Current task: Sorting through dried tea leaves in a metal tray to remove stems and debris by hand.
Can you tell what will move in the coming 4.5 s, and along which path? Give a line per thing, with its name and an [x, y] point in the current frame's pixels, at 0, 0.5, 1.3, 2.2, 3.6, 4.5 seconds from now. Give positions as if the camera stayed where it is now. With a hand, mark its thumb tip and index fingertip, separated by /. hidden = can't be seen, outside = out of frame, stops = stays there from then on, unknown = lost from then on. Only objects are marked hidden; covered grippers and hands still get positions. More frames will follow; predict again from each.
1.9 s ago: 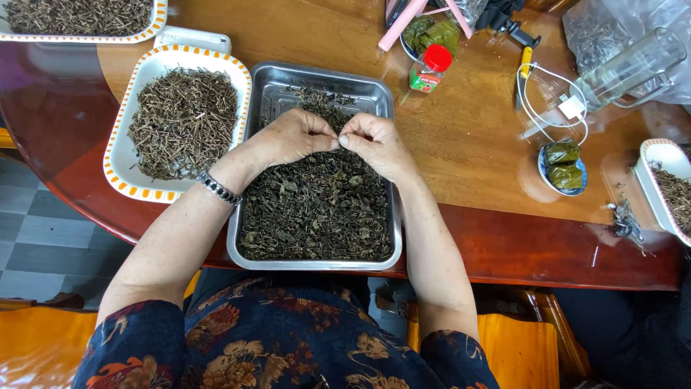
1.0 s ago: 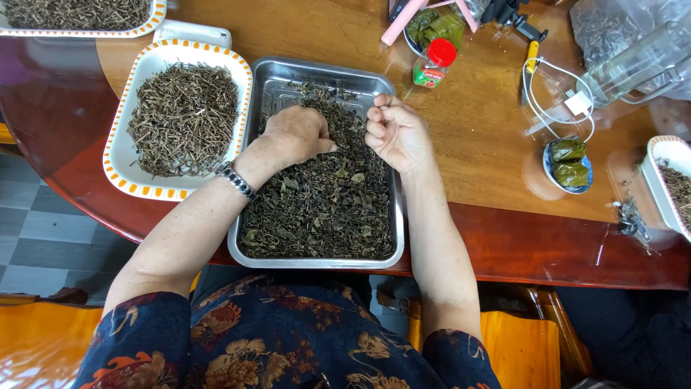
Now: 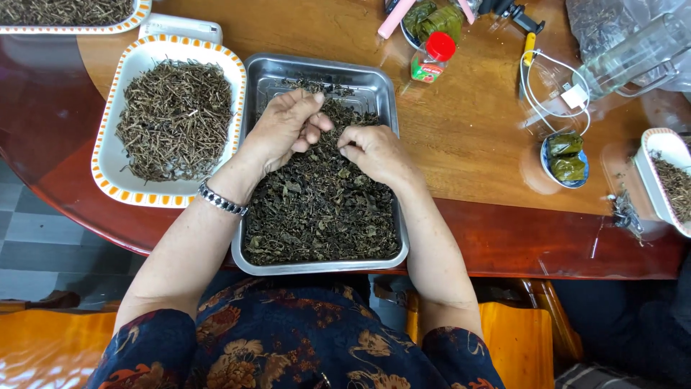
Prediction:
left hand: [321, 95]/[321, 108] [327, 122]/[330, 125] [318, 129]/[324, 127] [310, 119]/[318, 118] [152, 87]/[140, 63] [312, 136]/[306, 135]
right hand: [345, 149]/[338, 145] [348, 130]/[343, 129] [353, 142]/[347, 140] [369, 110]/[368, 117] [291, 94]/[283, 90] [367, 124]/[361, 119]

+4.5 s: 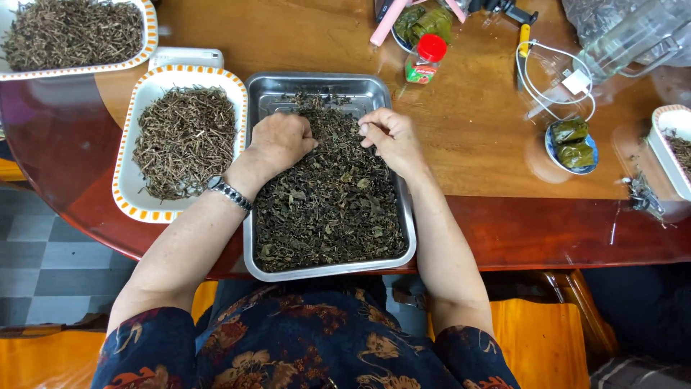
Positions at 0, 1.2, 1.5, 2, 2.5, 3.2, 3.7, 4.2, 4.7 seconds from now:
left hand: [315, 144]/[310, 144] [326, 130]/[327, 131] [325, 129]/[324, 133] [318, 125]/[322, 123] [301, 107]/[304, 116] [315, 113]/[316, 126] [320, 121]/[326, 119] [320, 113]/[325, 122] [320, 115]/[323, 127]
right hand: [366, 127]/[360, 123] [349, 127]/[348, 125] [349, 125]/[351, 120] [367, 116]/[364, 115] [358, 119]/[366, 123] [340, 149]/[367, 142] [345, 155]/[358, 158] [349, 128]/[348, 131] [379, 163]/[380, 160]

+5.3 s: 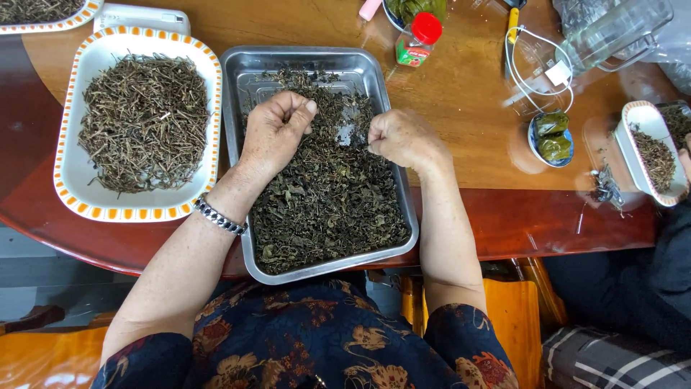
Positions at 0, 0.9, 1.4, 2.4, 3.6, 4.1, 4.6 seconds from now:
left hand: [313, 104]/[315, 114] [311, 126]/[315, 134] [311, 151]/[311, 153] [306, 121]/[308, 130] [330, 136]/[330, 137] [324, 147]/[324, 145] [317, 137]/[325, 142]
right hand: [370, 148]/[368, 146] [355, 124]/[354, 116] [352, 128]/[343, 128] [329, 158]/[324, 158] [336, 132]/[335, 133] [356, 109]/[358, 113] [354, 144]/[352, 142]

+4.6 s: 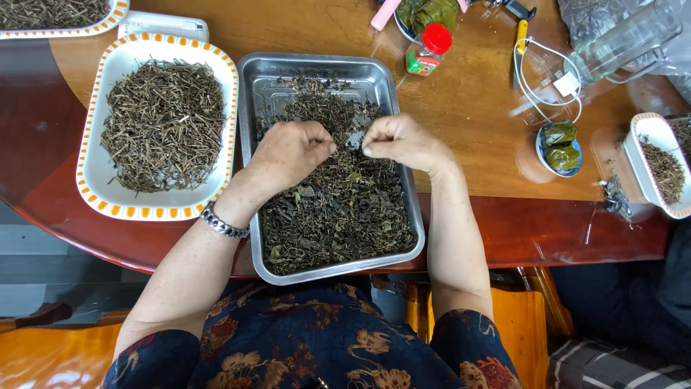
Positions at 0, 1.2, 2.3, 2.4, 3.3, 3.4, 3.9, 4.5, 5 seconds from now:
left hand: [328, 142]/[336, 147] [317, 115]/[329, 127] [312, 99]/[318, 113] [310, 96]/[317, 112] [326, 118]/[331, 125] [333, 130]/[334, 136] [329, 131]/[333, 132] [330, 172]/[333, 163] [323, 147]/[324, 153]
right hand: [364, 149]/[362, 148] [365, 128]/[361, 132] [342, 99]/[340, 96] [333, 85]/[330, 86] [351, 135]/[344, 137] [360, 143]/[356, 143] [342, 160]/[342, 160] [346, 145]/[347, 152] [344, 179]/[342, 176]

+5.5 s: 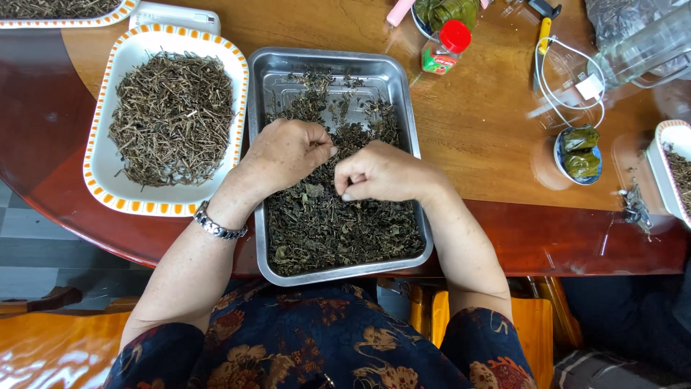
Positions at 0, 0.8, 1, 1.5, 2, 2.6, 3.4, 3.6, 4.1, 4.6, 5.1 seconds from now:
left hand: [328, 144]/[332, 153] [330, 139]/[335, 143] [333, 148]/[340, 150] [334, 190]/[342, 185] [332, 185]/[336, 187] [334, 149]/[342, 153] [337, 124]/[343, 134] [337, 122]/[341, 133] [324, 109]/[330, 105] [315, 114]/[322, 113] [312, 135]/[314, 138]
right hand: [342, 193]/[335, 194] [363, 126]/[363, 132] [361, 125]/[362, 131] [351, 143]/[355, 138] [351, 193]/[341, 193] [366, 144]/[365, 150] [358, 143]/[361, 142] [348, 148]/[346, 142] [339, 154]/[333, 153] [364, 113]/[365, 123] [374, 120]/[382, 109]

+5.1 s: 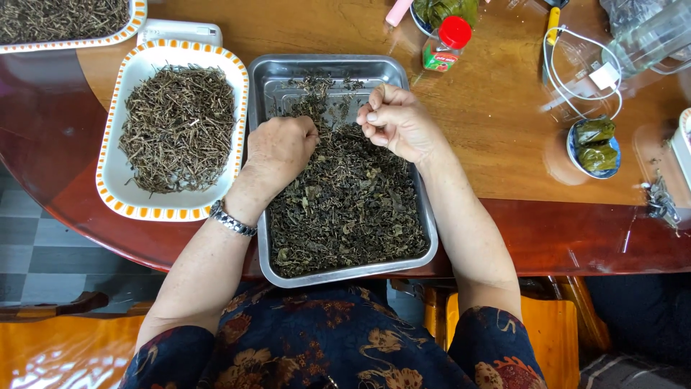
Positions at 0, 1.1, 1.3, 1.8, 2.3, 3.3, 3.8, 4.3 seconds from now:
small bunch of brown tea stems: hidden [283, 109] [285, 113] [294, 122] hidden hidden hidden hidden
left hand: [309, 136]/[312, 139] [282, 89]/[290, 78] [283, 90]/[291, 79] [304, 99]/[311, 88] [319, 117]/[329, 112] [342, 189]/[345, 179] [358, 173]/[359, 164] [335, 134]/[336, 139]
right hand: [370, 119]/[376, 107] [315, 107]/[312, 110] [306, 156]/[321, 143] [343, 177]/[340, 165] [349, 182]/[344, 172] [382, 165]/[377, 172] [369, 166]/[364, 174] [353, 176]/[352, 174]

